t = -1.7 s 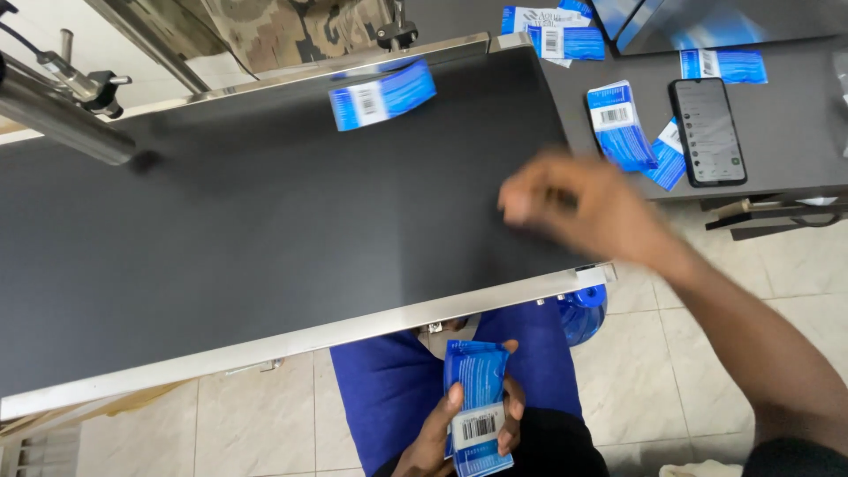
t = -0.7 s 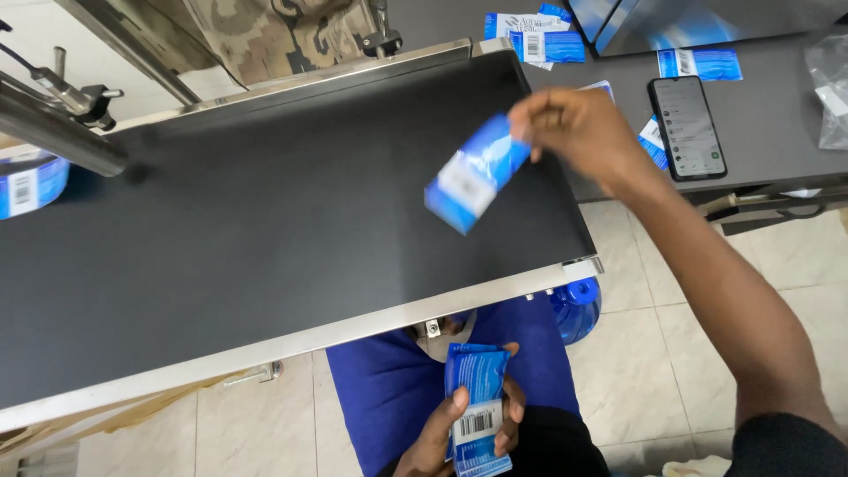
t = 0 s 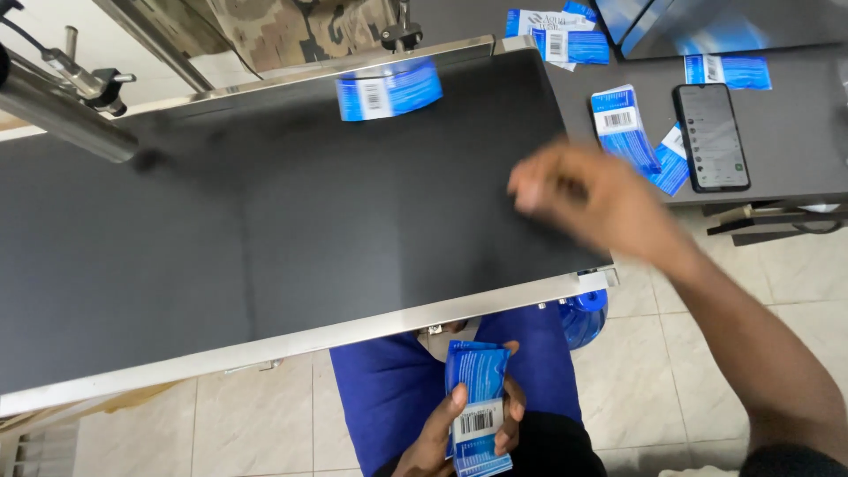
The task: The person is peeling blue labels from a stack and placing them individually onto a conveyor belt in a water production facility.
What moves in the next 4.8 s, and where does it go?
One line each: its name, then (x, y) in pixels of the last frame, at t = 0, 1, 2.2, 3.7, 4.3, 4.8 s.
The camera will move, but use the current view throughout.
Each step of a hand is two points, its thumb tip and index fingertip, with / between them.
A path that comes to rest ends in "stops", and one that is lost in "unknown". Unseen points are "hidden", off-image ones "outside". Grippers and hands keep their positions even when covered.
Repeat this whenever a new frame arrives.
stack of blue labels: (478, 409) (481, 426) (486, 434) (486, 432) (474, 414) (481, 405)
blue barcode label: hidden (484, 157) (185, 141) hidden hidden hidden
blue barcode label: hidden hidden (479, 340) (198, 132) (198, 132) hidden
blue barcode label: hidden hidden hidden (491, 395) (489, 67) (351, 96)
left hand: (464, 386)/(516, 349) (474, 406)/(520, 358) (468, 402)/(519, 357) (472, 395)/(525, 366) (455, 392)/(508, 350) (463, 377)/(515, 398)
right hand: (522, 195)/(515, 187) (527, 132)/(528, 109) (520, 298)/(514, 288) (495, 341)/(481, 343) (530, 46)/(528, 24) (487, 344)/(469, 311)

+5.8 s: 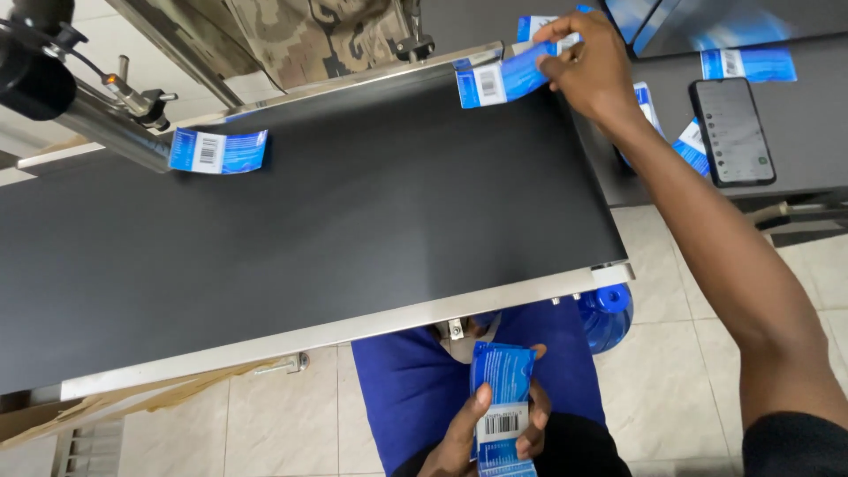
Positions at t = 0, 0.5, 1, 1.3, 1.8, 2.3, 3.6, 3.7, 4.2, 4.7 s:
stack of blue labels: (502, 413) (505, 415) (409, 411) (338, 428) (387, 420) (457, 388) (458, 382) (456, 383) (429, 409) (372, 422)
blue barcode label: (219, 151) (219, 151) (56, 217) outside (364, 223) (487, 82) (162, 148) (162, 148) (167, 152) (237, 142)
blue barcode label: (504, 77) (319, 151) outside outside outside hidden hidden hidden hidden hidden
left hand: (488, 385)/(543, 350) (488, 394)/(543, 356) (394, 415)/(447, 421) (318, 429)/(365, 370) (369, 411)/(422, 368) (441, 375)/(492, 338) (446, 366)/(492, 384) (448, 367)/(489, 388) (408, 403)/(463, 349) (349, 415)/(406, 359)
right hand: (541, 57)/(537, 41) (410, 138)/(401, 122) (63, 272)/(39, 263) outside (409, 182)/(394, 191) (539, 62)/(518, 63) (469, 347)/(473, 341) (469, 348)/(465, 338) (202, 189)/(214, 157) (262, 155)/(251, 156)

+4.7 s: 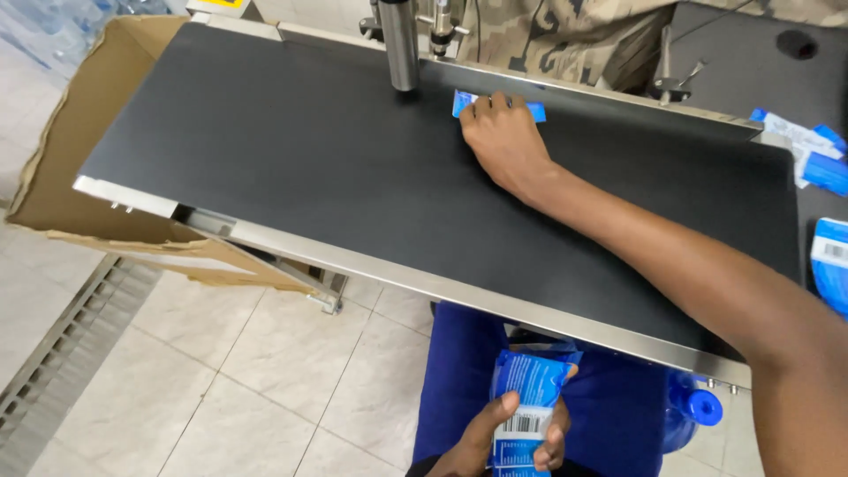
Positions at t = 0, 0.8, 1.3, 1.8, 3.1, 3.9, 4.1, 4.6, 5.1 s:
stack of blue labels: (527, 413) (517, 407) (591, 441) (616, 431) (602, 440) (539, 436) (542, 440) (538, 442) (556, 439)
blue barcode label: (498, 106) (348, 73) (348, 73) hidden hidden hidden hidden hidden hidden
blue barcode label: hidden hidden (622, 406) (781, 166) (477, 82) (441, 97) (473, 118) (413, 94) (281, 59)
left hand: (517, 396)/(575, 374) (507, 385)/(565, 363) (600, 408)/(638, 456) (620, 403)/(665, 396) (602, 411)/(657, 402) (532, 411)/(596, 391) (537, 415)/(602, 399) (529, 415)/(592, 394) (542, 407)/(600, 438)
right hand: (488, 125)/(477, 121) (509, 250)/(489, 240) (638, 361)/(627, 360) (822, 167)/outside (583, 282)/(563, 266) (465, 110)/(467, 112) (509, 126)/(496, 127) (431, 124)/(418, 116) (580, 399)/(552, 344)

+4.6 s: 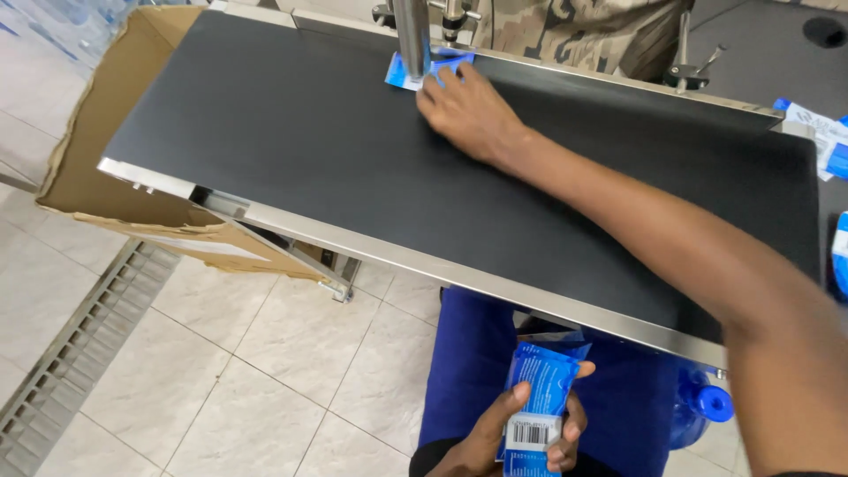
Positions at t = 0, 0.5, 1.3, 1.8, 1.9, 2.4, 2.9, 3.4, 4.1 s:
stack of blue labels: (537, 412) (554, 409) (610, 410) (636, 412) (649, 412) (644, 385) (641, 385) (662, 395) hidden
blue barcode label: (424, 70) (296, 30) hidden hidden hidden hidden hidden hidden hidden
left hand: (528, 385)/(593, 368) (542, 377)/(598, 409) (614, 384)/(669, 391) (630, 377)/(685, 427) (634, 360)/(697, 415) (603, 377)/(611, 348) (595, 371)/(607, 338) (605, 367)/(616, 351) (608, 365)/(618, 359)
right hand: (442, 102)/(429, 94) (579, 370)/(554, 319) (672, 347)/(651, 330) (657, 394)/(635, 362) (674, 400)/(656, 388) (678, 396)/(678, 390) (661, 393)/(669, 390) (666, 388)/(663, 379) (662, 384)/(671, 379)

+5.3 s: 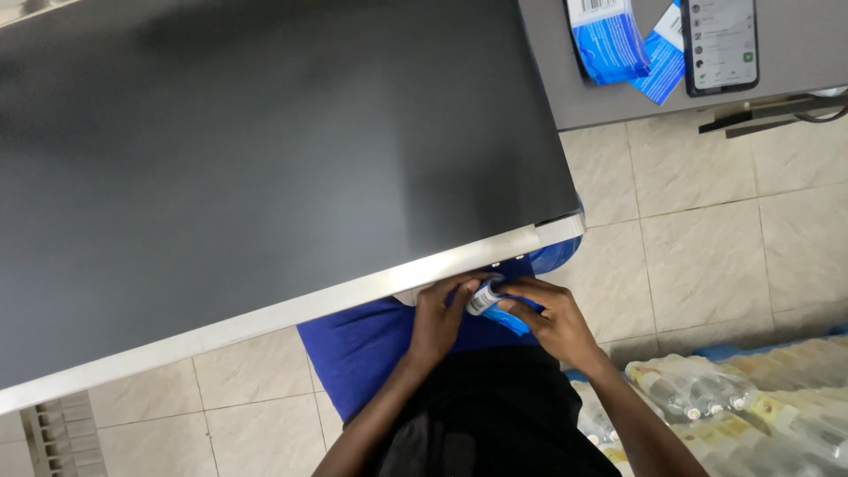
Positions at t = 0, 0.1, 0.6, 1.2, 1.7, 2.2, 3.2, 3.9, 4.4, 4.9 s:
stack of blue labels: (493, 302) (500, 305) (494, 315) (489, 324) (487, 317) (493, 324) (492, 322) (502, 295) (505, 282) (513, 268)
left hand: (479, 281)/(488, 271) (486, 293)/(493, 273) (492, 321)/(506, 292) (491, 333)/(499, 314) (486, 309)/(481, 309) (483, 304)/(486, 310) (475, 307)/(479, 292) (482, 292)/(480, 271) (484, 284)/(486, 266) (485, 271)/(484, 244)
right hand: (501, 303)/(495, 293) (502, 302)/(494, 292) (498, 310)/(489, 300) (488, 319)/(481, 310) (490, 314)/(481, 302) (495, 314)/(490, 310) (501, 318)/(491, 305) (514, 283)/(513, 259) (523, 273)/(518, 264) (532, 273)/(527, 265)

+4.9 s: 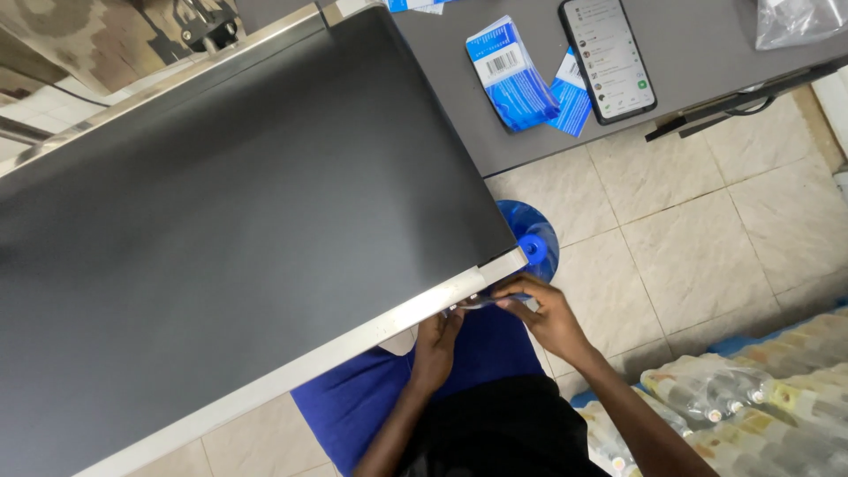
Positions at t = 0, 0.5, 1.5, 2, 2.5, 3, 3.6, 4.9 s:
left hand: (458, 309)/(454, 282) (456, 322)/(475, 298) (464, 329)/(473, 306) (450, 324)/(464, 312) (433, 322)/(455, 307) (441, 333)/(448, 313) (471, 334)/(457, 317) (470, 304)/(453, 309)
right hand: (499, 303)/(493, 296) (500, 312)/(488, 308) (491, 323)/(481, 304) (484, 326)/(478, 308) (489, 316)/(480, 306) (490, 301)/(483, 297) (467, 327)/(472, 306) (488, 290)/(478, 273)

